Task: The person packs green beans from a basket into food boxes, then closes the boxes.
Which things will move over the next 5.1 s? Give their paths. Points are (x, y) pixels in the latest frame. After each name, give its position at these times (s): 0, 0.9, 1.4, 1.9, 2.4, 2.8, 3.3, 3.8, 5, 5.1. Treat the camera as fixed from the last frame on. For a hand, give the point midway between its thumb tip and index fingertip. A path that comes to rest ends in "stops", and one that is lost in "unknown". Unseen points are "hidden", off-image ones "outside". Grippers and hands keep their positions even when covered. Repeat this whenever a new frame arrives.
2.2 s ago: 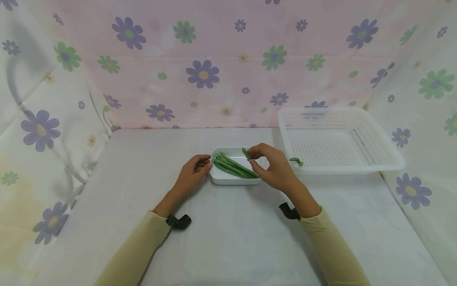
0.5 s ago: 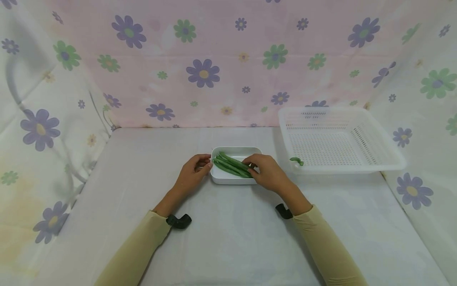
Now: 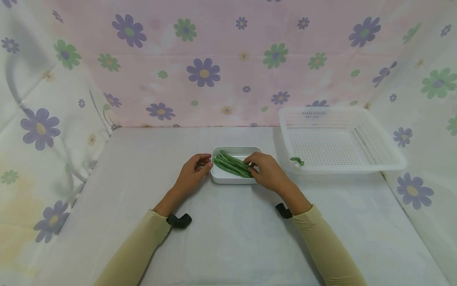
right hand: (242, 166) (239, 166) (247, 162) (268, 152) (296, 145) (302, 156) (299, 165) (299, 164) (306, 155) (307, 155)

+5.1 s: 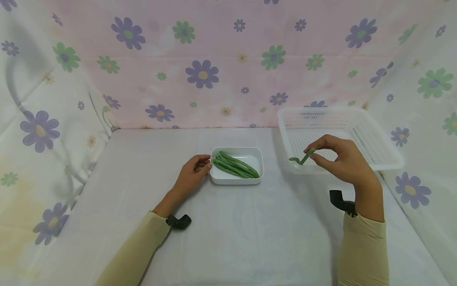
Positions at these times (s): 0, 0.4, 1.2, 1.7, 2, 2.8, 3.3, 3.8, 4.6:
green bean: (306, 156) (307, 153) (302, 150) (280, 153) (266, 155) (248, 157) (239, 160) (235, 161) (233, 163)
right hand: (305, 155) (307, 148) (300, 142) (276, 145) (261, 148) (241, 155) (237, 162) (234, 164) (235, 170)

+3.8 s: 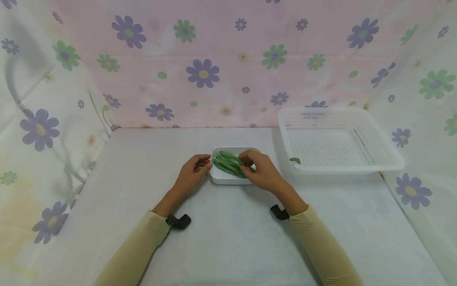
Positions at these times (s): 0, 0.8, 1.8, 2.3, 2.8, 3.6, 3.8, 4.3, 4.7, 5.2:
green bean: (296, 160) (296, 160) (296, 160) (296, 160) (296, 160) (296, 160) (295, 159) (297, 157) (298, 154) (300, 152)
right hand: (235, 164) (236, 170) (241, 169) (268, 152) (290, 151) (290, 161) (290, 163) (292, 160) (294, 154) (297, 148)

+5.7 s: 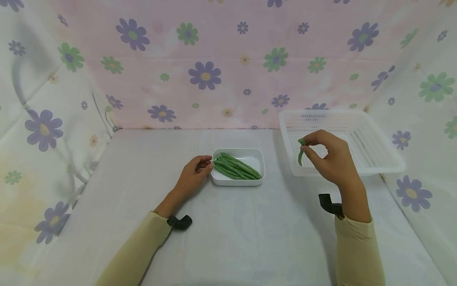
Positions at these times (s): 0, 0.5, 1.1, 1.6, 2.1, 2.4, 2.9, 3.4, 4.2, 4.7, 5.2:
green bean: (301, 152) (296, 148) (276, 154) (261, 162) (255, 165) (250, 165) (245, 167) (243, 166) stops
right hand: (298, 146) (295, 142) (275, 148) (257, 156) (249, 161) (244, 166) (240, 168) (241, 167) (242, 167) (243, 161) (256, 144)

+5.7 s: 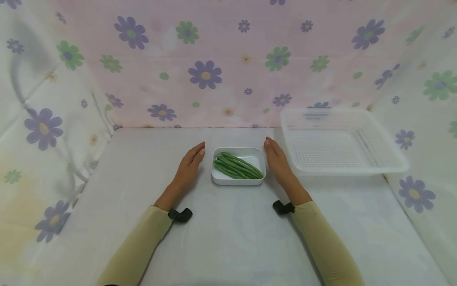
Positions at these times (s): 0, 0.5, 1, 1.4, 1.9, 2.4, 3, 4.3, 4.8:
clear plastic lid: (238, 140) (238, 140) (237, 140) (237, 138) (238, 131) (237, 127) (238, 131) (238, 146) (237, 152)
left hand: (199, 147) (207, 135) (207, 137) (207, 136) (206, 131) (204, 128) (202, 130) (201, 143) (203, 147)
right hand: (262, 139) (262, 136) (258, 137) (259, 136) (261, 129) (260, 126) (261, 129) (265, 142) (258, 149)

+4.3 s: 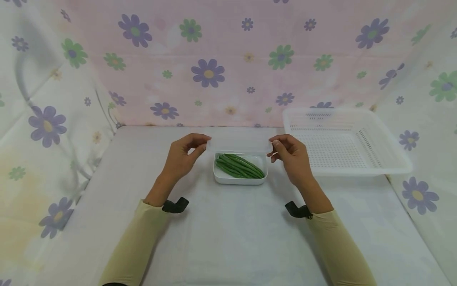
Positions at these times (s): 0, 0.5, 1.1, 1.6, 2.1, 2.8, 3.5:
clear plastic lid: (240, 145) (239, 151) (239, 161) stops
left hand: (203, 142) (205, 146) (210, 155) (211, 157) (210, 158) (211, 153) (225, 160)
right hand: (267, 141) (261, 148) (261, 157) (260, 160) (260, 160) (258, 155) (242, 160)

